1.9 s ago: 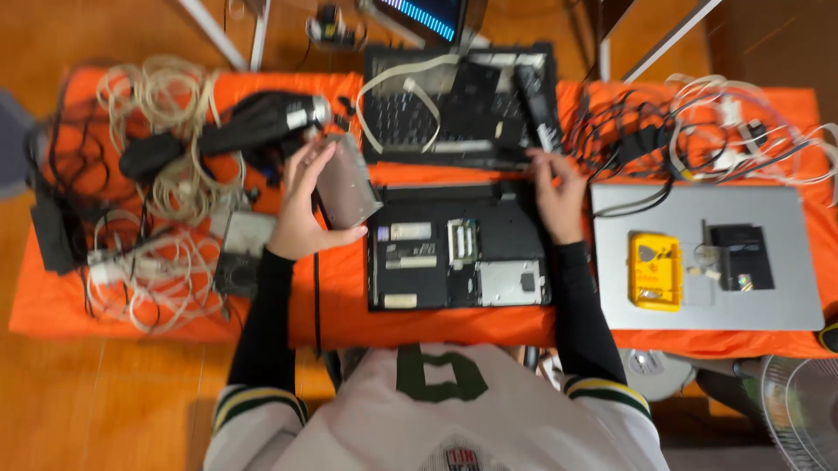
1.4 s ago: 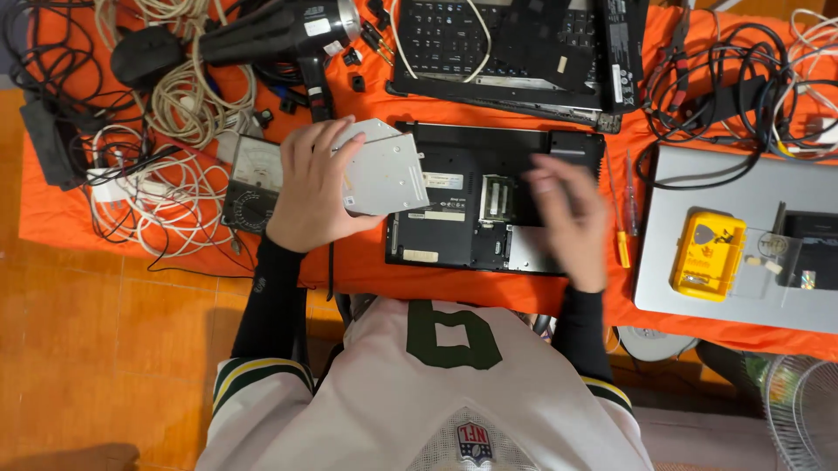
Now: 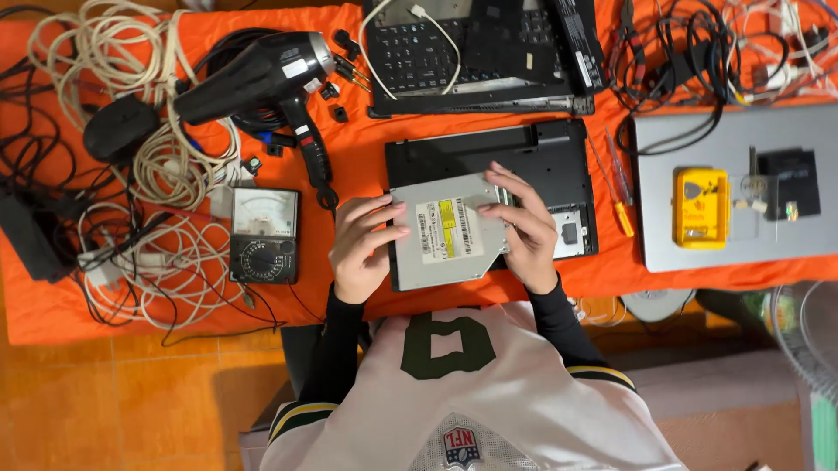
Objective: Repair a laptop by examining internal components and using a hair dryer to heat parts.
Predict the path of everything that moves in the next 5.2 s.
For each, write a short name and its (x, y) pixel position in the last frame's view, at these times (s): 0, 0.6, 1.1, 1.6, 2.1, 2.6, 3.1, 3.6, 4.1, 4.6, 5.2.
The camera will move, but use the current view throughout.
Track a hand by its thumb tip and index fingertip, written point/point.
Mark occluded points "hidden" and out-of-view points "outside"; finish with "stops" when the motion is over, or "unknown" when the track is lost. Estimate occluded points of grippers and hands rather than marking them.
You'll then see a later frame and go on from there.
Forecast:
silver optical disc drive: (448, 232) (431, 224) (401, 192) (399, 178) (410, 174) (363, 180) (351, 190) (363, 200) (365, 201) (366, 207) (371, 204)
left hand: (393, 228)/(400, 225) (388, 233)/(385, 225) (371, 212)/(368, 198) (373, 203)/(374, 187) (382, 194)/(385, 182) (331, 196)/(331, 185) (322, 201)/(312, 179) (335, 208)/(329, 183) (340, 208)/(328, 190) (343, 216)/(321, 178) (343, 210)/(324, 192)
right hand: (488, 219)/(481, 210) (467, 215)/(471, 195) (447, 214)/(455, 185) (513, 203)/(509, 180) (515, 201)/(509, 182) (519, 195)/(513, 177) (513, 181)/(507, 166) (511, 184)/(505, 168) (507, 186)/(501, 171) (506, 190)/(500, 175) (504, 195)/(496, 182)

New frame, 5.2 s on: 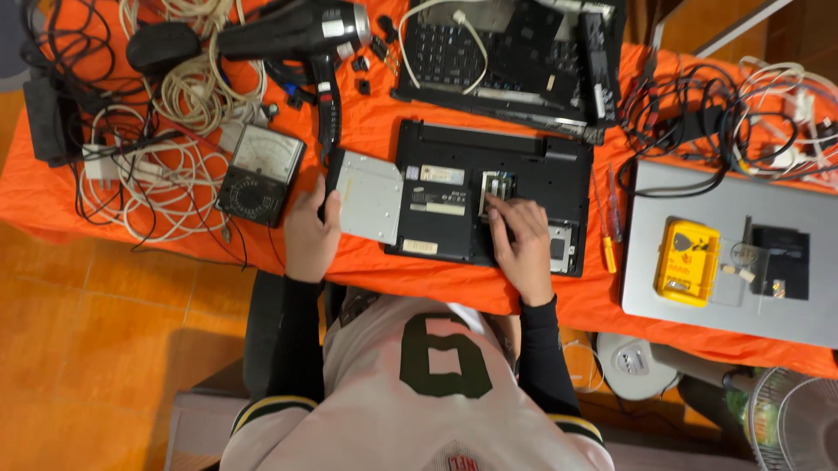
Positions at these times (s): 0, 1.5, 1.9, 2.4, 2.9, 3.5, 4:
left hand: (336, 194)/(323, 174) (432, 260)/(383, 176) (427, 259)/(379, 169) (426, 252)/(381, 165) stops
right hand: (494, 212)/(489, 198) (582, 229)/(590, 211) (583, 230)/(585, 214) (590, 228)/(589, 214) (581, 228)/(585, 212) stops

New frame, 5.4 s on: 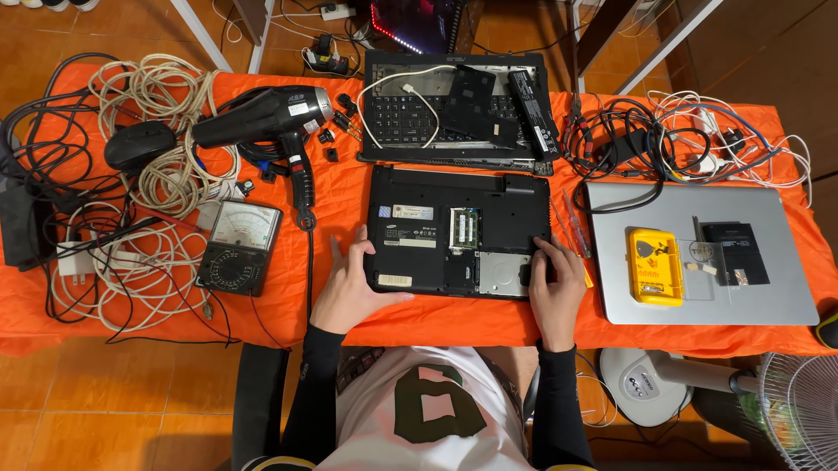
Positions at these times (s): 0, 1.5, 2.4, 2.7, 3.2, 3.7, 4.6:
left hand: (408, 295)/(369, 252) (413, 298)/(372, 231) (414, 297)/(370, 227) (412, 297)/(369, 229) (412, 297)/(370, 229) (417, 297)/(375, 219) (415, 296)/(375, 215)

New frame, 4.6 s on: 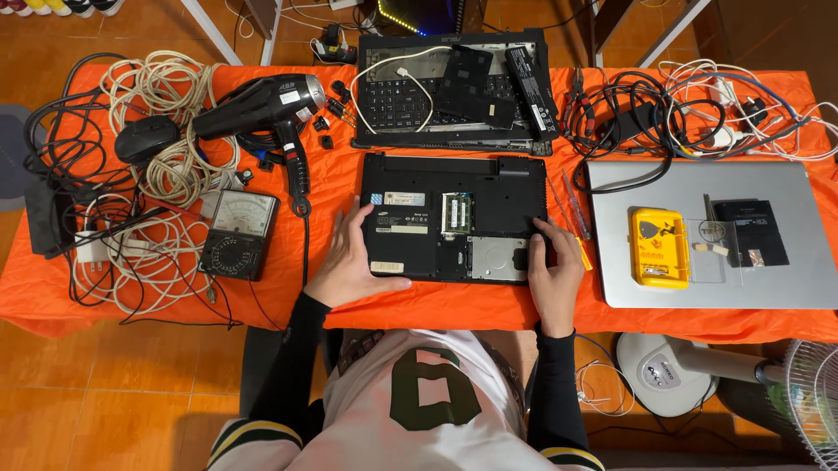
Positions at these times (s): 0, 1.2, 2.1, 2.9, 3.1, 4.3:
black hair dryer: (268, 106) (316, 120) (616, 273) (597, 273) (578, 271) (599, 269)
left hand: (404, 283)/(363, 203) (352, 179)/(323, 164) (379, 187)/(388, 180) (364, 142)/(367, 132) (372, 147)/(375, 136) (391, 154)/(393, 140)
right hand: (538, 236)/(537, 222) (523, 241)/(525, 217) (572, 282)/(568, 286) (572, 307)/(577, 333) (558, 306)/(560, 331) (569, 301)/(575, 315)

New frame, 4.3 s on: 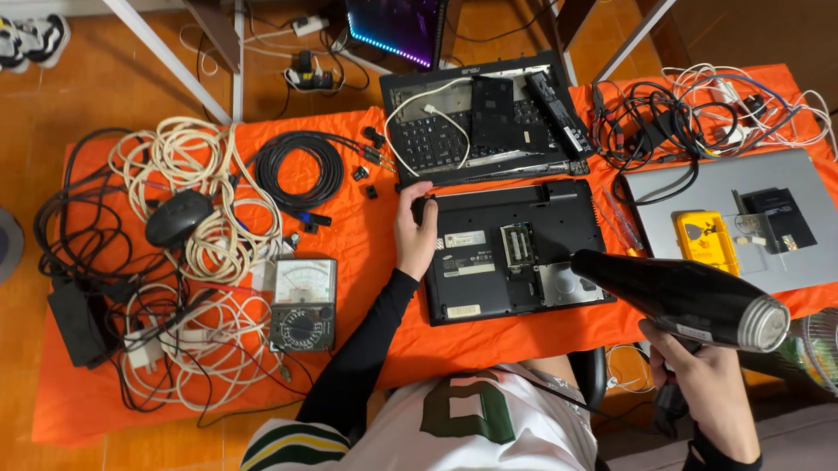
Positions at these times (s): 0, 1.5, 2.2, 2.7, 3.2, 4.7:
black hair dryer: (685, 301) (650, 303) (660, 287) (659, 259) (665, 234) (499, 219)
left hand: (432, 202)/(430, 188) (445, 221)/(450, 210) (436, 221)/(443, 214) (441, 217)/(443, 215) (419, 199)/(424, 192) (375, 193)/(397, 177)
right hand: (646, 328)/(653, 340) (620, 337)/(623, 344) (628, 317)/(624, 319) (623, 291)/(623, 305) (636, 276)/(631, 284) (500, 270)/(495, 270)

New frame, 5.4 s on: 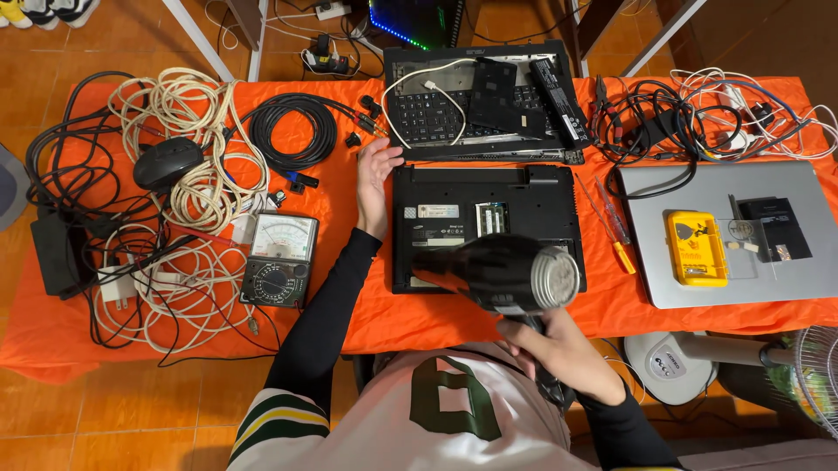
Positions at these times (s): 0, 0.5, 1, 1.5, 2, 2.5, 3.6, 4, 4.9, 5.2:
black hair dryer: (504, 272) (588, 297) (645, 293) (649, 293) (653, 292) (660, 289) stops
right hand: (507, 330)/(500, 330) (579, 351)/(575, 339) (617, 333)/(615, 337) (621, 331)/(622, 348) (623, 328)/(625, 345) (628, 327)/(626, 339) stops

